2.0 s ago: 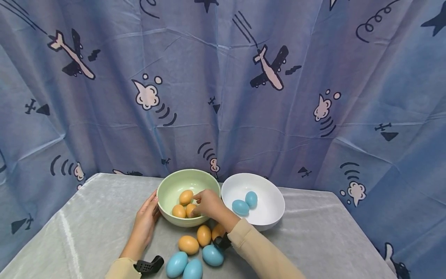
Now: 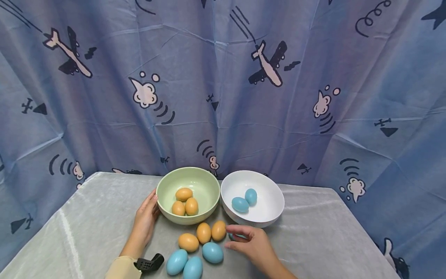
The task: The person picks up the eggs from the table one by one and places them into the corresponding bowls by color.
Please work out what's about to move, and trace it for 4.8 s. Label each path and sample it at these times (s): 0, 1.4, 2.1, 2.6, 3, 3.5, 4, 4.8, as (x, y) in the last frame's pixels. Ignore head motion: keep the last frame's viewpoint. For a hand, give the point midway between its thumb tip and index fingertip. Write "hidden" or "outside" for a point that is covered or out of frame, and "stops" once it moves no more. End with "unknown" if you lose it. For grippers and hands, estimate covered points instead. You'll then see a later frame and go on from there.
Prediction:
blue egg: (213, 253) (213, 253) (212, 254) (216, 245) (220, 238) (224, 229) (229, 223) (242, 212)
right hand: (233, 234) (222, 251) (218, 251) (224, 243) (228, 236) (232, 227) (238, 220) (251, 209)

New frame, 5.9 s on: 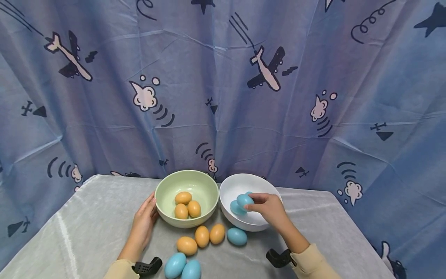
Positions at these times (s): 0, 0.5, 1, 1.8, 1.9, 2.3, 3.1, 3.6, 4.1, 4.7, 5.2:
blue egg: (245, 202) (242, 207) (241, 210) (240, 213) (240, 213) (239, 212) (241, 213) stops
right hand: (254, 200) (251, 206) (248, 209) (247, 213) (247, 213) (247, 211) (239, 205) (231, 219) (220, 234) (207, 256) (204, 263)

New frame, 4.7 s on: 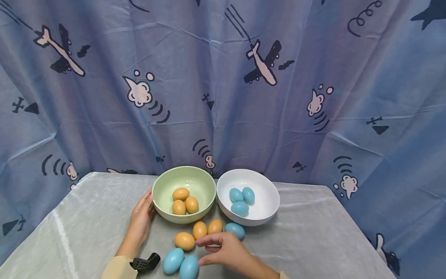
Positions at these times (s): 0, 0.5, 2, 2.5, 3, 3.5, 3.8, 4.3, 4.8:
blue egg: (189, 267) (189, 267) (189, 265) (193, 268) (193, 269) (193, 269) (196, 260) (227, 210) (234, 195)
right hand: (205, 251) (201, 258) (195, 265) (199, 267) (199, 268) (200, 269) (204, 257) (234, 210) (242, 194)

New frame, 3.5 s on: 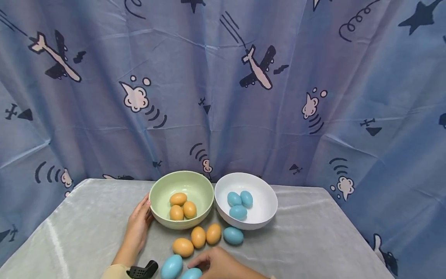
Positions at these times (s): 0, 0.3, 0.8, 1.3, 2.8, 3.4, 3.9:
blue egg: (192, 275) (195, 265) (225, 213) (232, 198) (228, 203) (228, 204) (232, 207)
right hand: (198, 274) (203, 262) (232, 213) (240, 197) (235, 200) (236, 198) (231, 203)

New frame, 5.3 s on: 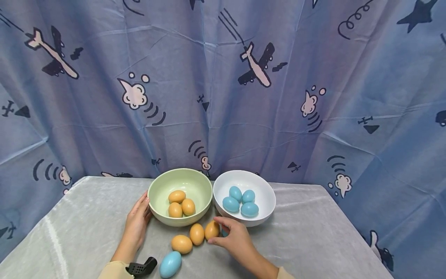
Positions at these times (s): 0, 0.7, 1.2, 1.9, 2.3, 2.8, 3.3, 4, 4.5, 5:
orange egg: (212, 231) (212, 231) (211, 231) (211, 231) (209, 229) (204, 224) (196, 219) (185, 210) (179, 203) (169, 201)
right hand: (218, 230) (215, 230) (217, 229) (217, 230) (215, 228) (210, 223) (201, 218) (190, 208) (185, 201) (174, 198)

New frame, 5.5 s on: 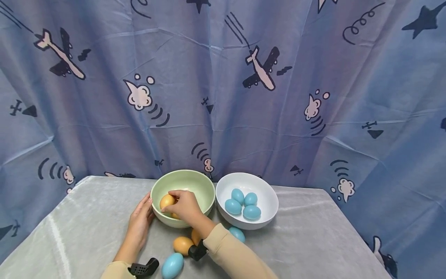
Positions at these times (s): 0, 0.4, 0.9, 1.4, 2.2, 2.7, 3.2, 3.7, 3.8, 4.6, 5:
right hand: (173, 201) (173, 202) (174, 204) (175, 205) (174, 202) (194, 196) (211, 217) (213, 226) (213, 227) (208, 233) (208, 233)

